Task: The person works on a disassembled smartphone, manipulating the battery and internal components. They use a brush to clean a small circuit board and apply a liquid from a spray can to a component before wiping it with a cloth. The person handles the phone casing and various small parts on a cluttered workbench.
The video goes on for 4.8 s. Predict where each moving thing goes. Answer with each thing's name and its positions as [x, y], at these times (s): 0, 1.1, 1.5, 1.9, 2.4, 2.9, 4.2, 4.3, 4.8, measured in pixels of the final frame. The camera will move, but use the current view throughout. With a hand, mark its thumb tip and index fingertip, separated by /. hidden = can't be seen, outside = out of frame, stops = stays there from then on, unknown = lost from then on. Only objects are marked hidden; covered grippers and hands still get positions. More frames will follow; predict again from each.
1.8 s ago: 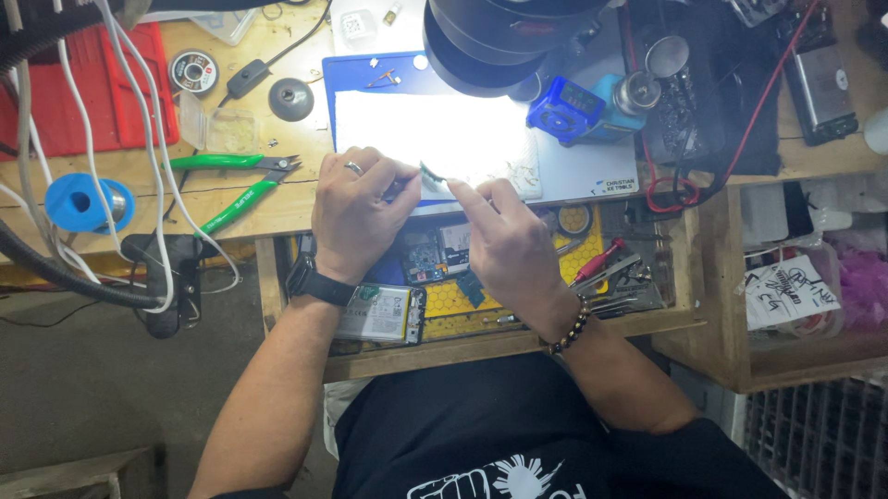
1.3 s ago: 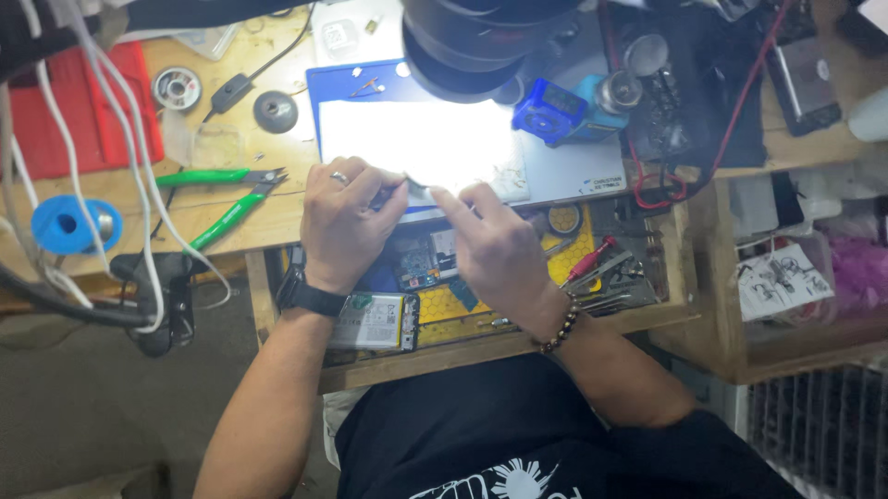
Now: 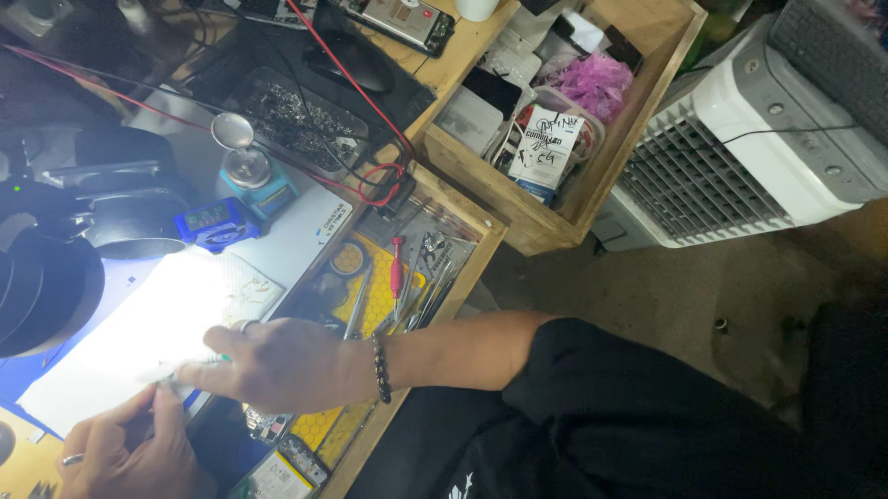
green and white toothbrush: [180, 371] [98, 412] [120, 401] [113, 396] [120, 393] [121, 392] [142, 369] [139, 381] [118, 368]
small circuit board: [164, 381] [103, 413] [109, 403] [114, 401] [115, 402] [121, 389] [148, 372] [147, 379] [118, 372]
left hand: [162, 404]/[156, 405] [108, 421]/[96, 421] [113, 412]/[103, 413] [118, 411]/[106, 415] [120, 413]/[110, 420] [128, 405]/[117, 412] [154, 396]/[147, 401] [151, 395]/[145, 400] [123, 391]/[112, 397]
right hand: [232, 381]/[179, 371] [181, 402]/[119, 402] [191, 387]/[131, 388] [189, 388]/[130, 389] [196, 382]/[138, 383] [202, 382]/[134, 388] [225, 394]/[151, 367] [225, 390]/[151, 367] [194, 365]/[136, 364]

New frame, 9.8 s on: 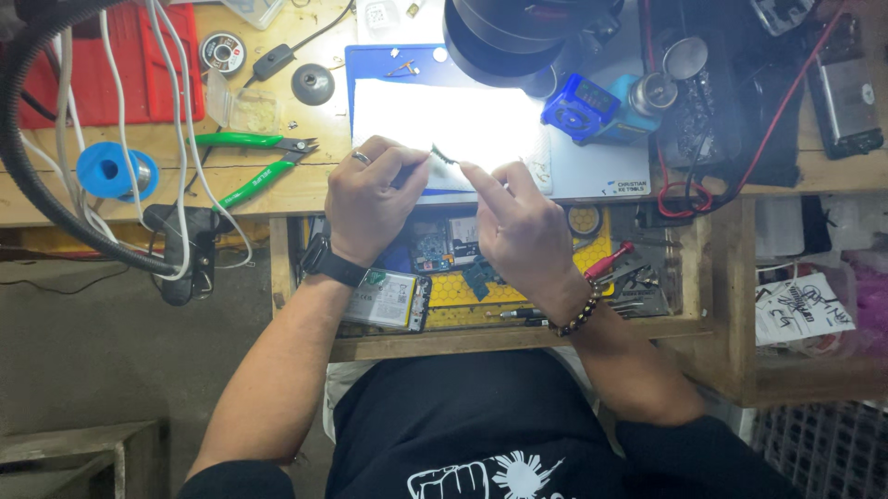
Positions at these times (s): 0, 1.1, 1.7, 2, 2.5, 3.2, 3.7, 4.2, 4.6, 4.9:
green and white toothbrush: [444, 155] [445, 153] [442, 155] [447, 153] [443, 157] [457, 144] [439, 155] [461, 134] [453, 134] [439, 150]
right hand: [485, 202]/[464, 162] [485, 197]/[466, 158] [481, 201]/[461, 162] [481, 199]/[462, 162] [481, 202]/[462, 163] [485, 193]/[466, 155] [482, 195]/[458, 158] [492, 183]/[470, 145] [487, 189]/[463, 152] [486, 193]/[459, 155]

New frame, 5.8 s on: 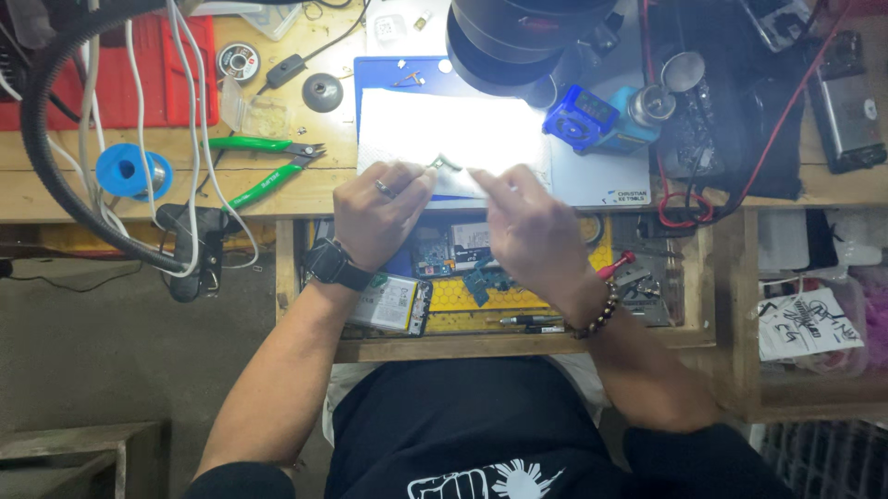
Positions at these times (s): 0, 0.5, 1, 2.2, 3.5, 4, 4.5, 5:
green and white toothbrush: [452, 164] [448, 163] [453, 159] [445, 166] [436, 163] [441, 159] [434, 166] [442, 157]
left hand: [427, 182]/[431, 178] [424, 186]/[434, 177] [425, 182]/[429, 180] [423, 185]/[430, 177] [422, 168]/[418, 162] stops
right hand: [492, 203]/[472, 169] [488, 202]/[468, 170] [496, 201]/[474, 166] [490, 198]/[467, 168] [476, 206]/[457, 169] stops

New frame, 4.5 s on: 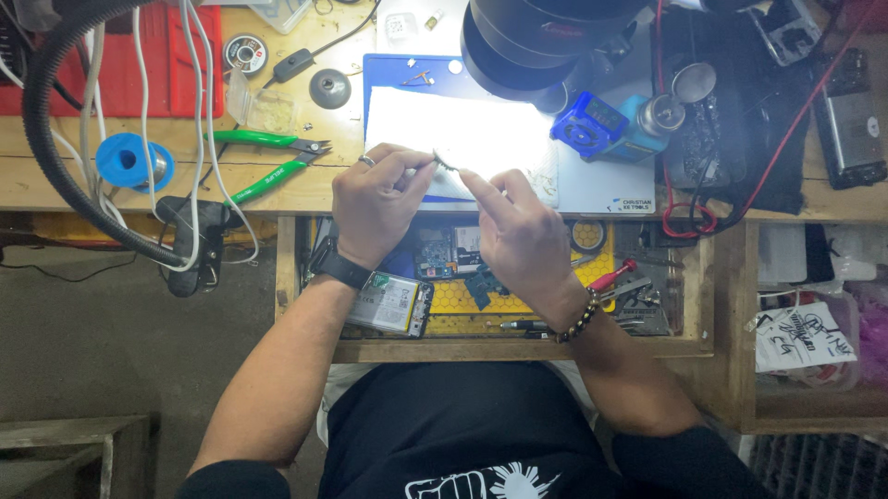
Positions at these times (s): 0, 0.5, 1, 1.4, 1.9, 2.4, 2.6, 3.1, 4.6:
green and white toothbrush: [445, 164] [455, 155] [447, 158] [451, 155] [457, 150] [458, 140] [446, 153] [450, 150] [480, 135]
right hand: [482, 205]/[465, 169] [486, 200]/[469, 164] [490, 202]/[473, 166] [483, 203]/[465, 169] [485, 200]/[467, 167] [487, 194]/[469, 162] [480, 199]/[461, 167] [483, 196]/[465, 165] [508, 189]/[495, 157]

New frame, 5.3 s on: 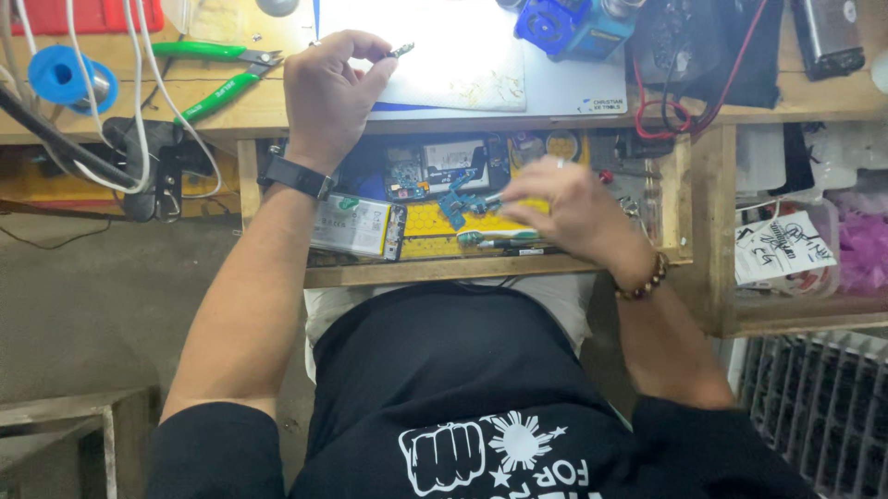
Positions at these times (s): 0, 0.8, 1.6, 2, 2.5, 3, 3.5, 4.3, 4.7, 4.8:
small circuit board: [402, 50] [399, 54] [404, 35] [402, 35] [395, 35] [390, 39] [383, 44] [404, 43] [382, 72] [378, 72]
opened smartphone with silver, yellow-edged battery: [347, 225] [347, 225] [347, 225] [347, 225] [347, 225] [329, 228] [325, 235] [318, 187] [319, 149] [326, 150]
left hand: [389, 61]/[386, 55] [396, 60]/[385, 41] [396, 54]/[388, 28] [373, 56]/[360, 7] [256, 194]/[241, 168] [277, 255]/[275, 194] [277, 254]/[270, 200] [267, 203]/[261, 182] [281, 191]/[267, 160] [291, 193]/[277, 162]
right hand: [502, 210]/[506, 197] [411, 51]/[410, 41] [428, 36]/[416, 20] [424, 35]/[416, 22] [415, 36]/[410, 24] [415, 44]/[406, 28] [403, 42]/[398, 34] [425, 41]/[415, 25] [400, 74]/[399, 61] [396, 77]/[395, 63]

